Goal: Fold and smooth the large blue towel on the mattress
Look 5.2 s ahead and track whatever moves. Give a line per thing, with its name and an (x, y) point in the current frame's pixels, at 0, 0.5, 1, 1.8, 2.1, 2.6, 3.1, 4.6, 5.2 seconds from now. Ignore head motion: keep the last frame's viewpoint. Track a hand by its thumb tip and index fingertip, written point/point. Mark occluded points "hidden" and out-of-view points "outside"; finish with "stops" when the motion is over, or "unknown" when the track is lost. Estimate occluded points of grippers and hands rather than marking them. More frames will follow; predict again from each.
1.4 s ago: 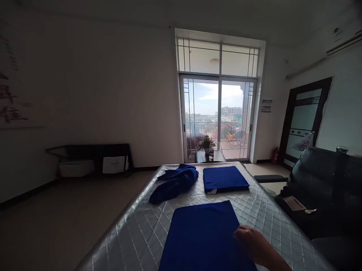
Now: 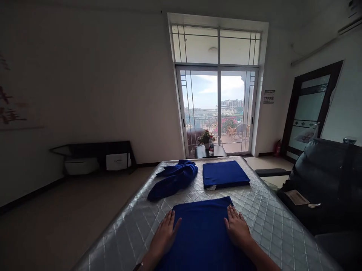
right hand: (226, 220)/(228, 209) (222, 209)/(224, 200) (224, 208)/(226, 199) (225, 208)/(226, 199) (224, 209)/(226, 199) (230, 199)/(229, 196) (230, 196)/(228, 195) (231, 199)/(226, 196) (230, 200)/(227, 195)

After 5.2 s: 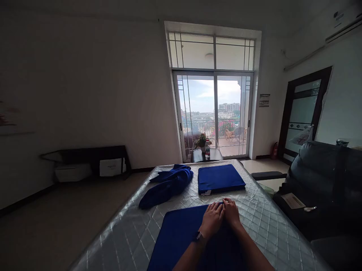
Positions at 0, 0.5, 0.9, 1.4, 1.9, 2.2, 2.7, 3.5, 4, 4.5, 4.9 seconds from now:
left hand: (224, 213)/(224, 206) (180, 214)/(175, 208) (180, 215)/(177, 208) (183, 211)/(177, 206) (223, 215)/(224, 205) (188, 221)/(194, 213) (180, 218)/(174, 211) (185, 214)/(178, 209) (222, 216)/(222, 207) (171, 216)/(168, 211) (163, 213)/(165, 215)
right hand: (225, 206)/(222, 200) (225, 206)/(222, 200) (216, 212)/(218, 203) (218, 213)/(218, 203) (219, 217)/(217, 204) (218, 213)/(219, 203) (218, 213)/(219, 203) (219, 213)/(220, 203) (220, 216)/(218, 204) (219, 213)/(219, 203) (226, 203)/(225, 204)

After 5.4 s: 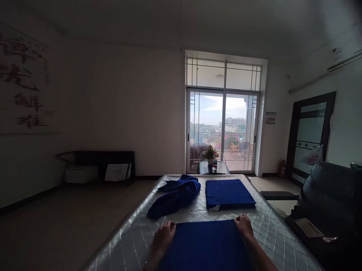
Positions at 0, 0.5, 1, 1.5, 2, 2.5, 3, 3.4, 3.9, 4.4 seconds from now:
large folded blue towel: (206, 251) (209, 253) (210, 257) (209, 262) stops
left hand: (174, 226)/(176, 227) (177, 220)/(179, 220) (177, 222)/(179, 223) (233, 229)/(233, 224) (193, 227)/(185, 220) (198, 225)/(191, 217) (229, 233)/(225, 222) (190, 235)/(183, 224) (191, 234)/(184, 224) (203, 239)/(204, 225)
right hand: (237, 219)/(236, 222) (238, 218)/(237, 219) (235, 221)/(233, 215) (232, 230)/(230, 218) (230, 227)/(230, 217) (231, 234)/(232, 222) (232, 235)/(231, 222) (231, 234)/(231, 223) (231, 239)/(232, 227) (232, 242)/(233, 228)

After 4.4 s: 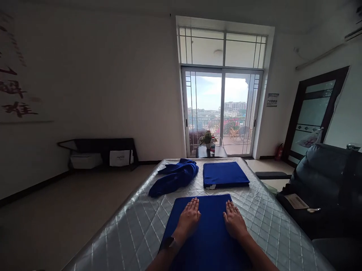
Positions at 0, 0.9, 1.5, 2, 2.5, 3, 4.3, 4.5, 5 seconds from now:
left hand: (199, 211)/(200, 201) (182, 217)/(176, 208) (225, 229)/(222, 214) (191, 232)/(187, 218) (199, 238)/(194, 221) (215, 253)/(212, 230) (228, 236)/(225, 220) (227, 229)/(223, 215) (181, 230)/(176, 216)
right hand: (225, 213)/(226, 203) (225, 213)/(227, 203) (229, 229)/(228, 215) (228, 227)/(229, 213) (230, 243)/(230, 226) (230, 245)/(231, 228) (226, 227)/(226, 215) stops

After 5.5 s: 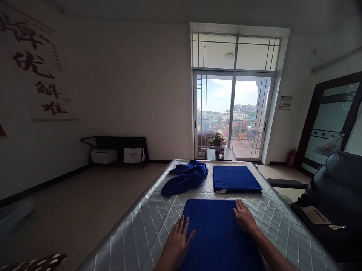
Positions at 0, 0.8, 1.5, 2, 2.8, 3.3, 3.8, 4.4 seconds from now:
left hand: (193, 233)/(188, 218) (235, 210)/(230, 202) (206, 205)/(200, 198) (233, 211)/(229, 202) (201, 207)/(195, 199) (239, 215)/(234, 204) (198, 215)/(196, 204) (197, 214)/(190, 204)
right hand: (235, 210)/(236, 201) (236, 211)/(236, 201) (236, 211)/(237, 201) (236, 211)/(236, 202) (237, 215)/(238, 206) (238, 218)/(237, 206) (237, 215)/(238, 206) (234, 210)/(236, 201)

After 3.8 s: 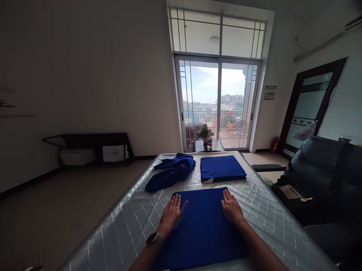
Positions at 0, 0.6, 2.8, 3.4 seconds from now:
left hand: (185, 206)/(183, 196) (183, 205)/(177, 197) (185, 198)/(178, 193) (185, 199)/(177, 193)

